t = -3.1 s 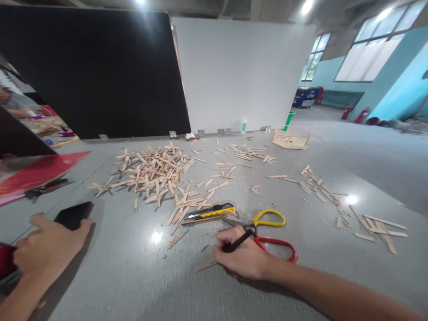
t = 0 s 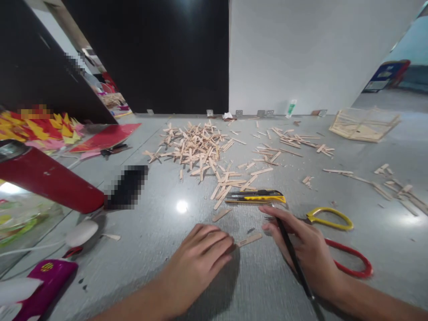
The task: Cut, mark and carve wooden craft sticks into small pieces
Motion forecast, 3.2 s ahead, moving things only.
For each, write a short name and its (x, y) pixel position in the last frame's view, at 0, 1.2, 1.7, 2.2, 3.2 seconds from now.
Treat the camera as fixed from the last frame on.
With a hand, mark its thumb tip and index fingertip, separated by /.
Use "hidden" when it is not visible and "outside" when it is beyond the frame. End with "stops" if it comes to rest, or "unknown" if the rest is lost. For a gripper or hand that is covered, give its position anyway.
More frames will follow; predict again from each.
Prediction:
black pen: (296, 263) (274, 212) hidden hidden (281, 191)
yellow and black utility knife: (258, 196) (258, 196) (258, 195) (269, 205) (268, 210)
wooden craft stick: (249, 240) (232, 240) (237, 247) (233, 246) (233, 245)
slim brass-coloured metal tool: (247, 204) (247, 204) (247, 204) (243, 215) (223, 197)
left hand: (232, 253)/(236, 246) (215, 242)/(225, 241) (203, 271)/(235, 238) (217, 268)/(242, 238) (232, 269)/(242, 243)
right hand: (269, 224)/(262, 208) (287, 209)/(282, 186) (275, 195)/(275, 196) (279, 196)/(281, 198) (265, 213)/(268, 207)

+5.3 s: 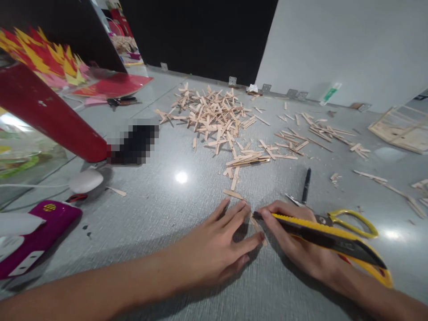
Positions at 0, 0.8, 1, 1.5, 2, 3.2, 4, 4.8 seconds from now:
yellow and black utility knife: hidden (319, 263) (322, 265) (326, 270) (327, 248) (330, 267) (323, 248) (326, 263)
left hand: (245, 255)/(263, 236) (243, 246)/(262, 235) (243, 245)/(263, 235) (242, 242)/(261, 235) (245, 250)/(264, 229) (241, 243)/(262, 226) stops

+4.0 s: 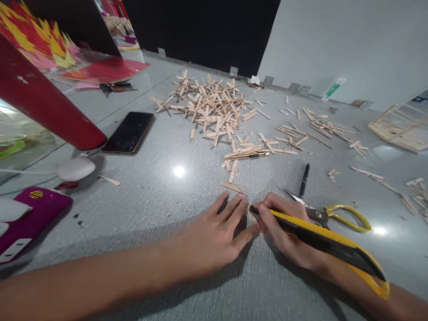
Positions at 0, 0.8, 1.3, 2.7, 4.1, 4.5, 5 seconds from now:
yellow and black utility knife: (320, 241) (321, 256) (327, 250) (324, 252) (318, 244) (323, 256) (327, 252)
right hand: (259, 206)/(268, 228) (260, 209)/(272, 232) (262, 211)/(272, 234) (262, 210)/(273, 232) (259, 206)/(270, 227) (262, 213)/(272, 234) (263, 209)/(270, 231)

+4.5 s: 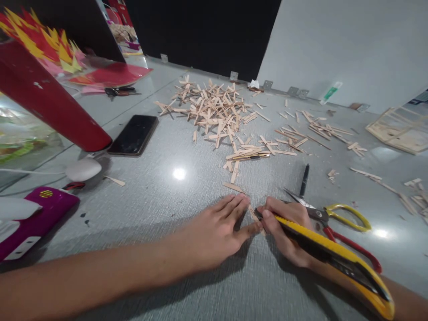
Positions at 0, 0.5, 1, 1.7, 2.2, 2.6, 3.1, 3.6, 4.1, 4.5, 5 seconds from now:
yellow and black utility knife: hidden hidden hidden hidden hidden (344, 248) (389, 245) outside (411, 221) (403, 204) (403, 204)
wooden craft stick: (255, 218) (255, 218) (255, 219) (255, 218) (255, 219) (255, 220) (253, 220) (228, 243) (240, 194) (238, 188) (235, 191)
left hand: (240, 233)/(261, 218) (240, 235)/(261, 219) (241, 237)/(261, 219) (240, 239)/(261, 220) (238, 238)/(261, 219) (237, 237)/(259, 220) (230, 237)/(259, 225) (211, 232)/(222, 234) (232, 203)/(226, 211) (239, 200)/(235, 200) (235, 203)/(235, 202)
right hand: (264, 213)/(274, 232) (264, 208)/(271, 229) (261, 205)/(267, 224) (260, 206)/(269, 225) (259, 204)/(270, 226) (260, 210)/(271, 229) (262, 206)/(275, 227) (336, 178)/(326, 177) (363, 200)/(345, 190) (345, 211)/(331, 203) unknown

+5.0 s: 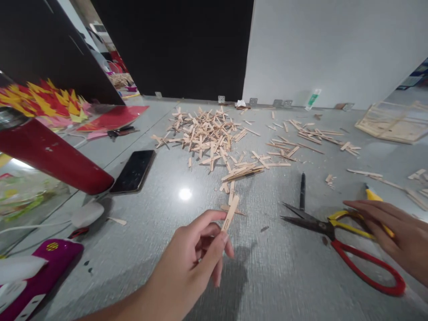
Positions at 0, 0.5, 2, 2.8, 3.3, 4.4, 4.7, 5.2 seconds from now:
wooden craft stick: (229, 216) (239, 228) (244, 259) (247, 262) (247, 261) (245, 252) (247, 249) (247, 246)
slim brass-coloured metal tool: (245, 174) (245, 174) (264, 265) (264, 266) (265, 266) (261, 262) (261, 251) (262, 252)
left hand: (230, 230)/(232, 227) (235, 241)/(239, 242) (234, 249)/(231, 263) (235, 256)/(233, 274) (236, 255)/(232, 275) (233, 257)/(229, 278) (234, 256)/(233, 278) (237, 258)/(233, 282)

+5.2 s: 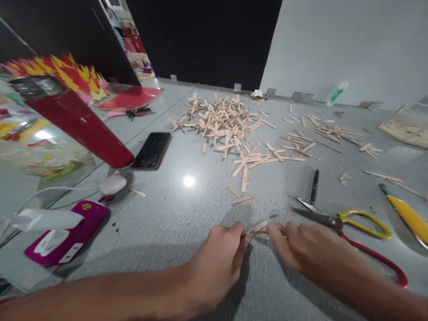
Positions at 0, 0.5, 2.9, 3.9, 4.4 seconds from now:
wooden craft stick: (256, 228) (252, 203) (243, 204) (244, 202) (243, 198)
slim brass-coloured metal tool: (270, 235) (268, 213) hidden (271, 219) (269, 212)
left hand: (246, 237)/(241, 256) (257, 221)/(251, 206) (241, 223)/(239, 240) (245, 217)/(250, 227) (244, 211)/(247, 224)
right hand: (292, 232)/(279, 234) (282, 231)/(264, 232) unknown

